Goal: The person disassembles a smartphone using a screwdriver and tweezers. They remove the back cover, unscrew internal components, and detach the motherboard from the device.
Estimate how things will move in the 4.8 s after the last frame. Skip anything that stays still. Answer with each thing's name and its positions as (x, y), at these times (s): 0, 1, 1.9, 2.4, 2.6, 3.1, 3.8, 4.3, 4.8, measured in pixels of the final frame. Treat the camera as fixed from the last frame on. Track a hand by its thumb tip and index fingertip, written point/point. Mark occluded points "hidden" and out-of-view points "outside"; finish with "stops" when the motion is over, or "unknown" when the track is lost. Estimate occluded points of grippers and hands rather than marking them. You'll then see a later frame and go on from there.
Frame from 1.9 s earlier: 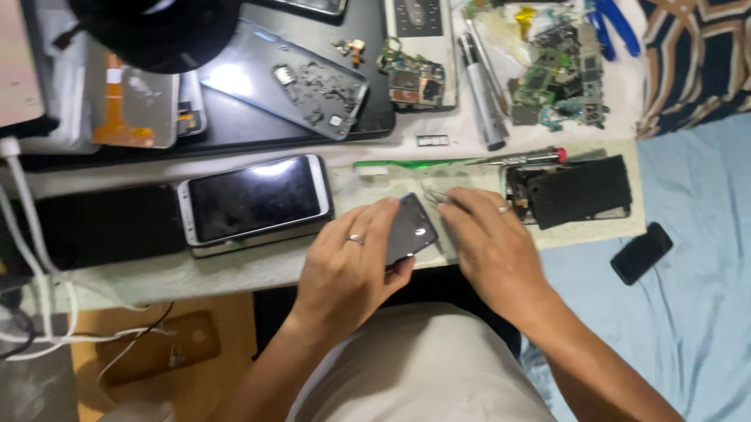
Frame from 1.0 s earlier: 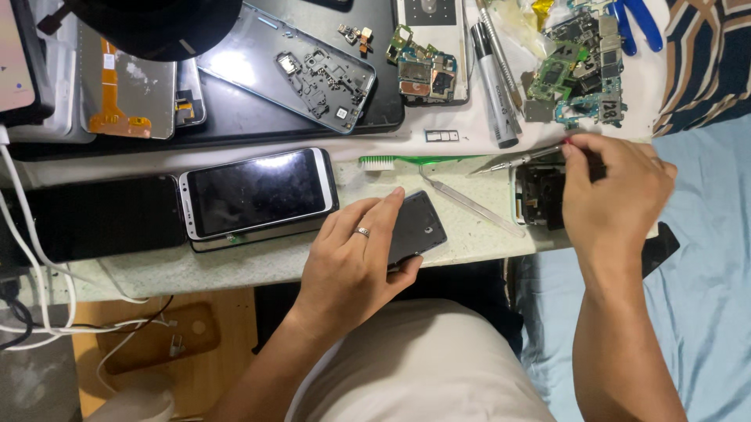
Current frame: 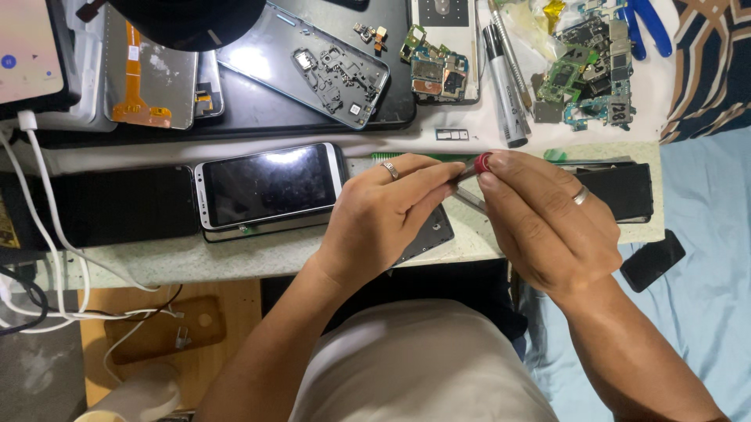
dark smartphone without back cover: (420, 234) (420, 234) (407, 231) (407, 233) (407, 233) (409, 232) (399, 234) (406, 222) (408, 233)
red-capped precision screwdriver: (468, 172) (432, 191) hidden hidden hidden (441, 198) (507, 194) (493, 178) (469, 169)
left hand: (449, 191)/(458, 167) (415, 222)/(418, 200) (413, 265)/(404, 224) (412, 265)/(402, 224) (412, 266)/(402, 224) (416, 260)/(406, 222) (391, 150)/(383, 166) (414, 251)/(391, 204) (419, 261)/(404, 201)
right hand: (494, 172)/(491, 169) (461, 204)/(445, 184) (430, 199)/(455, 185) (447, 207)/(429, 189) (448, 206)/(429, 188) (448, 212)/(439, 180) (518, 201)/(523, 195) (491, 190)/(502, 187) (470, 192)/(473, 178)

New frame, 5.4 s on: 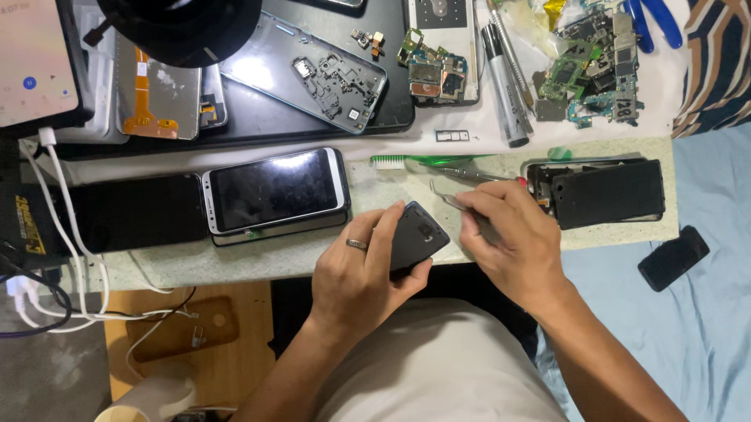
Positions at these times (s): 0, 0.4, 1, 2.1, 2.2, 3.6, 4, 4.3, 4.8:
dark smartphone without back cover: (404, 239) (398, 235) (395, 224) (398, 224) (399, 223) (399, 231) (402, 234) (397, 223) (401, 218)
red-capped precision screwdriver: (479, 176) (479, 176) (479, 176) (525, 160) stops
curved metal tweezers: (465, 210) (479, 240) (468, 232) (518, 174) (501, 219) (481, 230) (480, 232) (479, 230) (472, 228)
left hand: (420, 257)/(397, 203) (421, 250)/(386, 195) (419, 238)/(380, 184) (419, 239)/(382, 187) (419, 241)/(384, 187) (425, 254)/(385, 186) (431, 252)/(410, 190) (429, 236)/(398, 177) (424, 225)/(394, 179)
right hand: (467, 215)/(465, 195) (480, 228)/(470, 218) (466, 237)/(472, 230) (518, 182)/(533, 185) (489, 221)/(503, 219) (467, 243)/(476, 238) (470, 243)/(480, 238) (472, 235)/(478, 232) (462, 238)/(469, 227)

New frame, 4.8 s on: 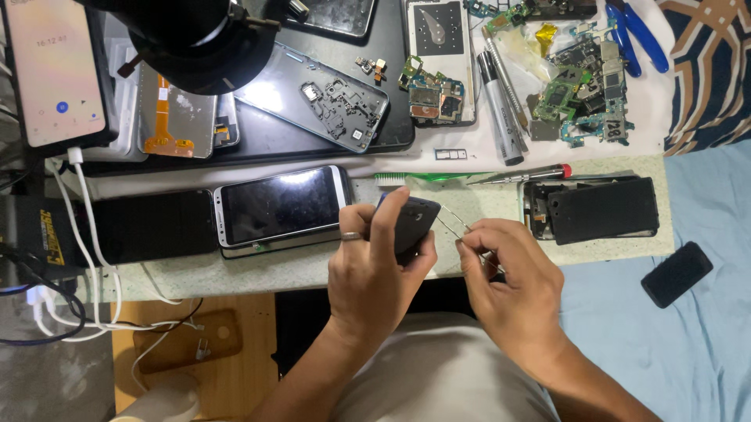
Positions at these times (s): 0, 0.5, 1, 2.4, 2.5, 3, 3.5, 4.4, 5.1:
dark smartphone without back cover: (405, 227) (403, 227) (412, 229) (403, 239) (401, 239) (405, 243) (404, 246) (404, 240) (406, 215)
left hand: (428, 235)/(399, 191) (434, 240)/(397, 188) (426, 231)/(385, 171) (359, 196)/(401, 169) (359, 196)/(401, 169) (366, 199)/(408, 175) (365, 196)/(409, 173) (364, 194)/(406, 169) (361, 178)/(398, 147)
right hand: (464, 248)/(472, 238) (462, 241)/(464, 236) (465, 234)/(466, 229) (463, 236)/(466, 228) (464, 232)/(469, 226) (469, 235)/(471, 230) (463, 238)/(465, 231) (464, 236)/(468, 228) (478, 251)/(482, 240)

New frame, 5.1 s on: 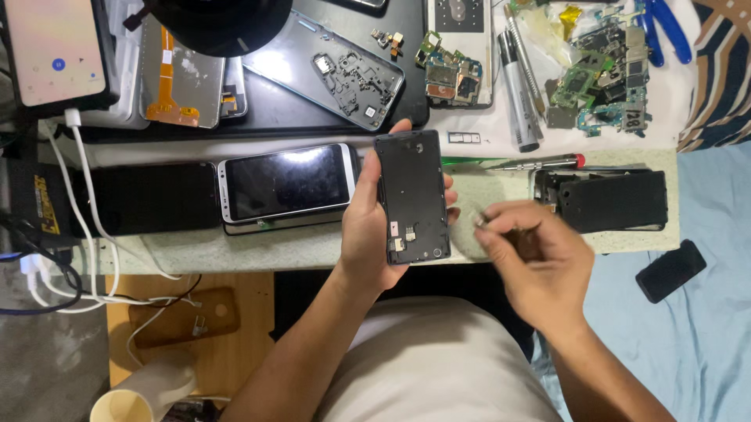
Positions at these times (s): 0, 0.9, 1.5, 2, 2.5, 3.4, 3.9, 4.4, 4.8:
dark smartphone without back cover: (413, 196) (414, 186) (410, 180) (369, 177) (338, 195) (341, 204) (346, 208) (345, 207) (395, 217)
curved metal tweezers: (488, 224) (466, 259) (470, 250) (478, 287) hidden hidden hidden hidden (475, 264)
left hand: (368, 155)/(408, 124) (368, 146)/(404, 108) (351, 144)/(384, 108) (302, 153)/(335, 99) (261, 168)/(303, 109) (269, 170)/(317, 120) (277, 172)/(327, 123) (274, 173)/(325, 126) (360, 182)/(390, 137)
right hand: (486, 235)/(492, 224) (472, 269)/(478, 264) (469, 256)/(481, 253) (470, 297)/(482, 280) (424, 176)/(408, 154) (442, 159)/(404, 149) (441, 158)/(401, 151) (427, 257)/(421, 243) (497, 282)/(471, 259)

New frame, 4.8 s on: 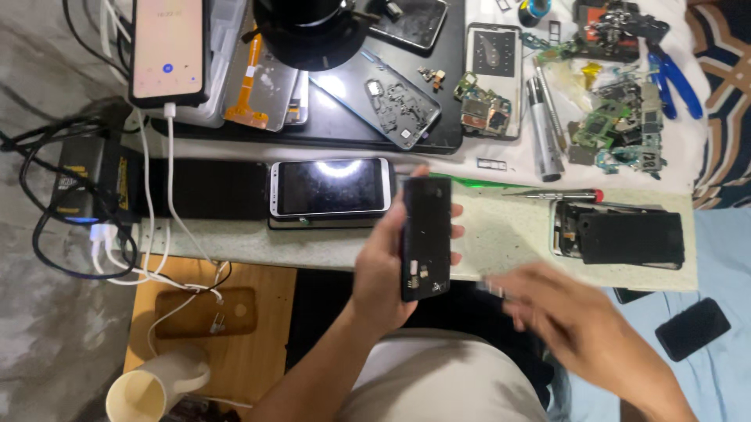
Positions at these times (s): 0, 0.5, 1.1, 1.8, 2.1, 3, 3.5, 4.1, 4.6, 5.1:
dark smartphone without back cover: (426, 238) (442, 249) (441, 247) (459, 218) (444, 226) (455, 221) (442, 228) (448, 229) (441, 214) (422, 233)
curved metal tweezers: (495, 290) (482, 209) (489, 204) (505, 194) (497, 197) (481, 215) (485, 215) (485, 200) (479, 209) (474, 216)
left hand: (399, 203)/(427, 171) (426, 216)/(450, 188) (429, 217)/(455, 190) (449, 224)/(465, 198) (438, 209)/(457, 191) (445, 233)/(465, 196) (457, 249)/(443, 210) (461, 246)/(451, 215) (445, 231)/(443, 205) (413, 208)/(447, 210)
right hand: (515, 309)/(491, 284) (488, 226)/(496, 212) (492, 217)/(501, 205) (496, 208)/(513, 186) (491, 211)/(513, 199) (486, 226)/(495, 209) (482, 229)/(495, 209) (483, 223)/(481, 211) (493, 203)/(499, 182) (483, 231)/(483, 218)

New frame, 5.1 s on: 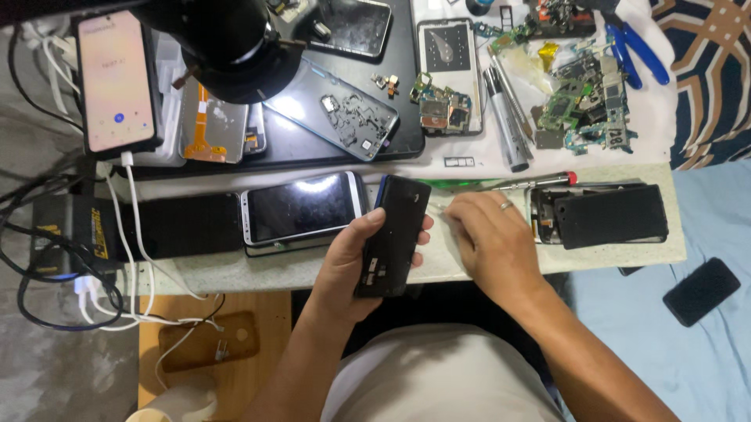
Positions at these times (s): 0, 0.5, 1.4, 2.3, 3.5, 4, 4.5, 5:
dark smartphone without back cover: (392, 237) (396, 236) (408, 247) (394, 241) (392, 240) (395, 240) stops
red-capped precision screwdriver: (534, 182) (534, 182) (534, 182) (522, 187) (465, 216) (464, 213) (468, 209) (475, 209)
curved metal tweezers: (444, 211) (448, 214) (460, 222) stops
left hand: (377, 214)/(415, 209) (368, 206)/(417, 205) (379, 228)/(436, 214) (365, 223)/(419, 204) (363, 226)/(414, 203) (369, 229)/(414, 206) stops
right hand: (457, 224)/(453, 211) (442, 230)/(440, 220) (472, 209)/(463, 192) (519, 199)/(520, 184) (477, 233)/(470, 211) (478, 237)/(473, 214) (477, 227)/(476, 217) (477, 216)/(483, 197)

